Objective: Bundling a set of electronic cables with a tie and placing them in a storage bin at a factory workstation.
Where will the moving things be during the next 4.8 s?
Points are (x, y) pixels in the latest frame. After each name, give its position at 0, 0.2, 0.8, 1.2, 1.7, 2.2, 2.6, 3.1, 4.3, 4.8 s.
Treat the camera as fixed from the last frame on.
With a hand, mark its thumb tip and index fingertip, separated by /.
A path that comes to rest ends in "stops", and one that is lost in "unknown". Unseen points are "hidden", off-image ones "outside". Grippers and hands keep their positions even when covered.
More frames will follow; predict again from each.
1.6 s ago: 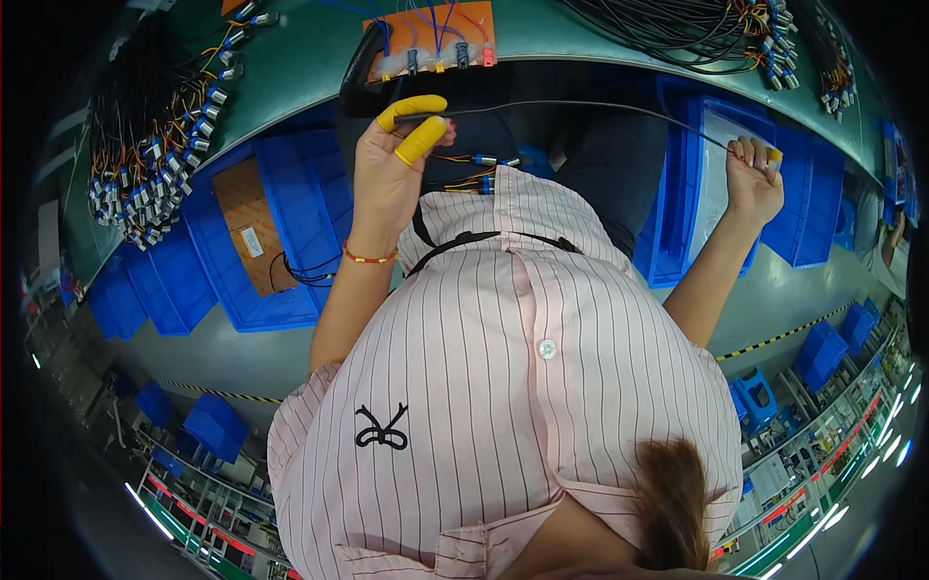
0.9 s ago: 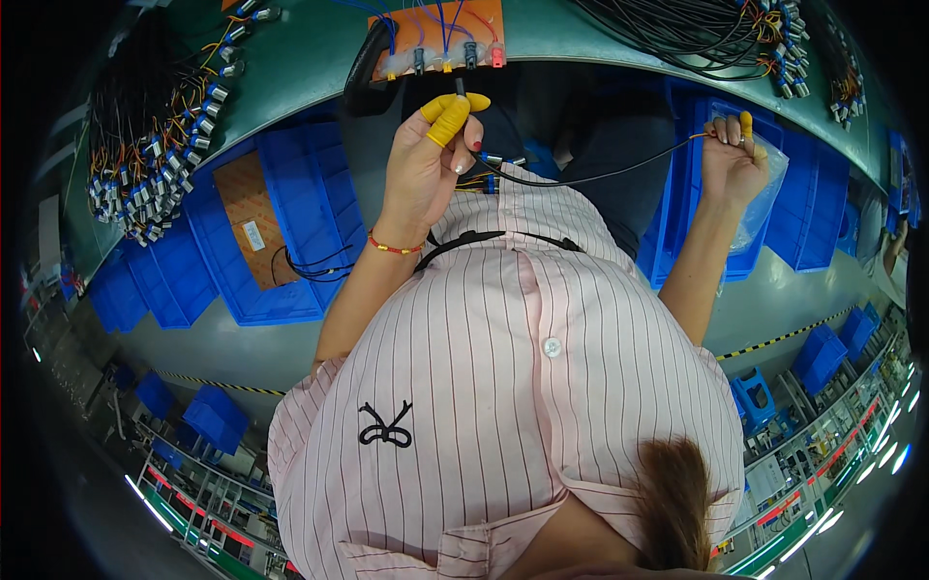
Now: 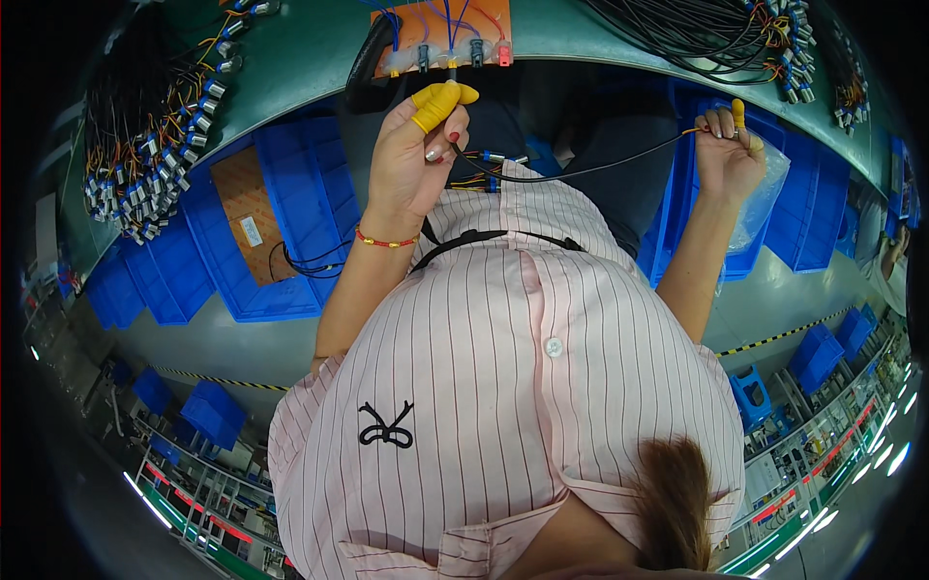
black cable with metal connector: (573, 174) (572, 173) (581, 172) (623, 173) (669, 63) (667, 40) hidden hidden hidden hidden
black cable with metal connector: hidden hidden hidden hidden hidden (474, 154) (499, 130) (607, 80) (565, 201) (563, 208)
left hand: (438, 92)/(469, 90) (438, 85)/(470, 85) (450, 81)/(480, 91) (504, 77)/(534, 81) (531, 81)/(555, 65) (459, 161)/(468, 144) (519, 139)/(514, 117) (466, 121)/(474, 100) (440, 100)/(475, 90) (438, 91)/(468, 87)
right hand: (750, 138)/(734, 103) (749, 134)/(734, 102) (759, 156)/(752, 141) (807, 163)/(802, 142) (843, 114)/(840, 94) unknown

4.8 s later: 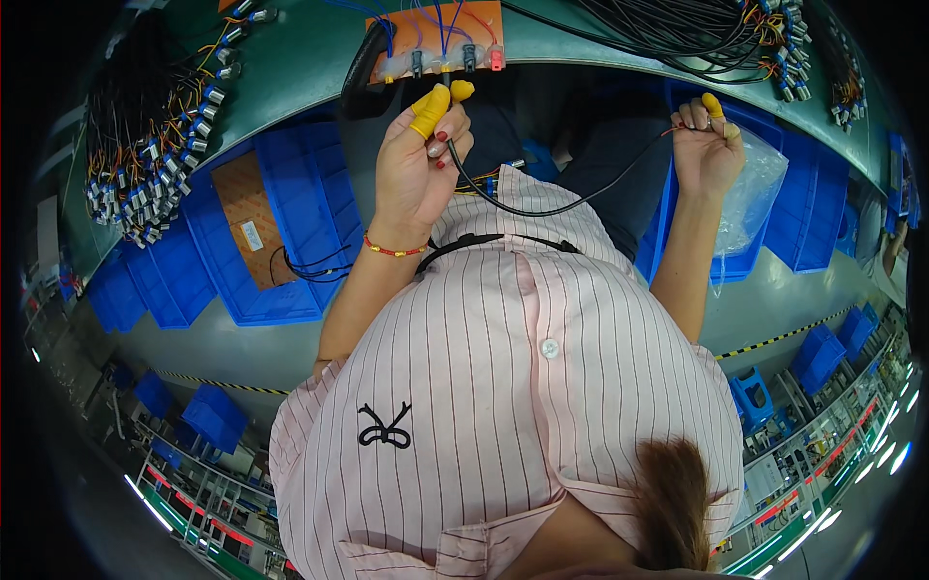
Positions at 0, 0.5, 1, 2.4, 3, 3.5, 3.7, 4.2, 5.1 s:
black cable with metal connector: (559, 210) (570, 196) (621, 216) (653, 23) hidden hidden hidden hidden hidden
black cable with metal connector: hidden hidden hidden hidden (510, 132) (573, 129) (589, 112) (567, 144) (569, 165)
left hand: (433, 96)/(463, 91) (432, 76)/(469, 83) (487, 146)/(510, 162) (512, 170)/(505, 154) (529, 132)/(529, 124) (434, 145)/(440, 128) (416, 127)/(427, 105) (439, 109)/(471, 93) (432, 89)/(453, 91)
right hand: (724, 126)/(705, 94) (729, 130)/(723, 124) (771, 153)/(764, 136) unknown

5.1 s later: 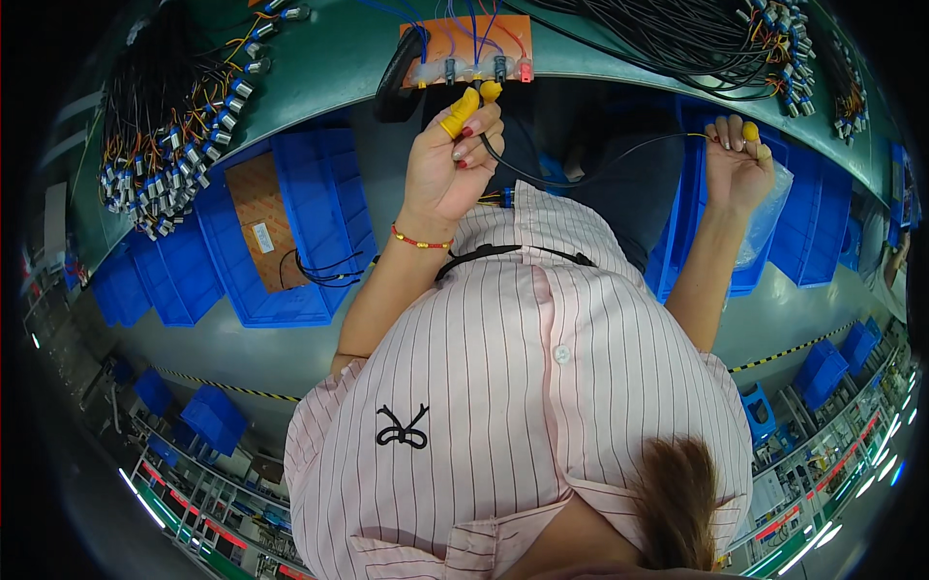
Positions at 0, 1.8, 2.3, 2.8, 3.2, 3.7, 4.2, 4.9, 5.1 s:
black cable with metal connector: (588, 177) (683, 62) hidden hidden hidden hidden hidden hidden hidden
black cable with metal connector: hidden hidden (495, 182) (586, 120) (596, 125) (585, 173) stops
left hand: (460, 98)/(481, 101) (483, 187)/(487, 170) (496, 191)/(493, 176) (478, 154)/(483, 143) (442, 124)/(460, 102) (465, 113)/(497, 106) (469, 109)/(493, 104) (461, 92)/(492, 96) (467, 87)/(498, 98)

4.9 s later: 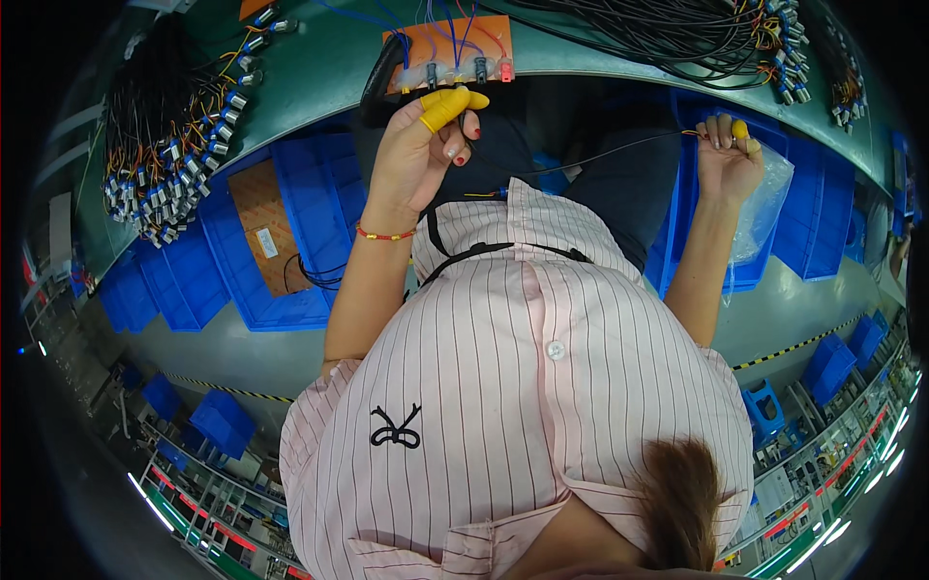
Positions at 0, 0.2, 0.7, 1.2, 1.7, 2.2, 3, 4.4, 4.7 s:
black cable with metal connector: (573, 164) (572, 166) (613, 181) (678, 63) (665, 53) hidden hidden hidden hidden
black cable with metal connector: (467, 196) (467, 196) (467, 196) (467, 196) (494, 193) (529, 165) (570, 145) (575, 193) (575, 187)
left hand: (445, 95)/(476, 97) (450, 90)/(481, 99) (495, 150)/(519, 161) (545, 29)/(557, 7) (497, 198)/(501, 181) (538, 154)/(547, 162) (393, 155)/(405, 133) (457, 108)/(482, 109) (449, 108)/(477, 109)
right hand: (747, 142)/(739, 143) (750, 151)/(743, 154) (778, 162)/(772, 161) (857, 147)/(855, 125) (819, 37)/(807, 12) (557, 157)/(539, 133) (763, 190)/(760, 175) (749, 163)/(739, 138) (744, 151)/(732, 125)

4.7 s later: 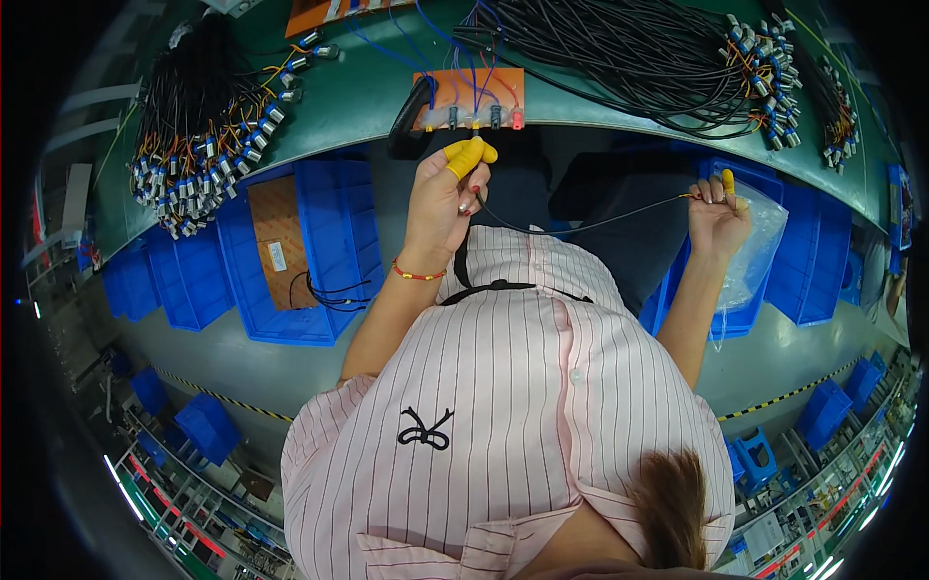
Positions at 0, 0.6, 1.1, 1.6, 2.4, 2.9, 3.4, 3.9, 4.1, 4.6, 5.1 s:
black cable with metal connector: (573, 229) (575, 218) (571, 223) (572, 226) (591, 223) (654, 194) (669, 120) (663, 80) hidden hidden hidden
large bundle of black cables: (653, 58) (653, 58) (653, 58) (653, 58) (653, 58) (653, 58) (653, 58) (653, 58) (653, 58) (663, 67) (678, 69)
left hand: (468, 148)/(492, 152) (468, 153)/(488, 159) (471, 155)/(491, 161) (463, 151)/(486, 156) (467, 128)/(489, 152) (485, 134)/(511, 141) (591, 111)/(597, 44) (586, 92)/(603, 54) (596, 86)/(607, 44) (610, 73)/(614, 37) (596, 123)/(613, 86)
right hand: (735, 198)/(725, 174) (733, 180)/(721, 157) (729, 187)/(716, 161) (727, 188)/(715, 162) (738, 189)/(732, 196) (789, 173)/(781, 168) (814, 127)/(806, 98) (784, 53)/(783, 42) (659, 17)/outside (624, 92)/(634, 50) (667, 96)/(675, 63)

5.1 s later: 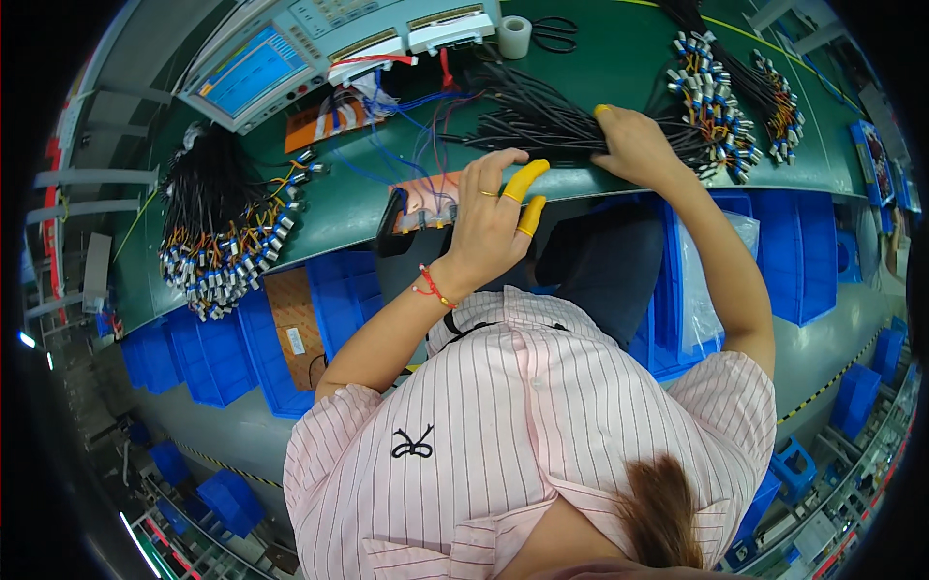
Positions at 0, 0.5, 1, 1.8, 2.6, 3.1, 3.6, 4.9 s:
large bundle of black cables: (610, 128) (615, 139) (665, 79) (771, 82) (752, 49) outside outside (826, 140)
left hand: (534, 203)/(539, 169) (541, 209)/(540, 173) (534, 208)/(535, 170) (606, 177)/(601, 123) (743, 53)/outside unknown
right hand: (603, 156)/(604, 123) (616, 169)/(613, 133) (671, 113)/(674, 72) unknown

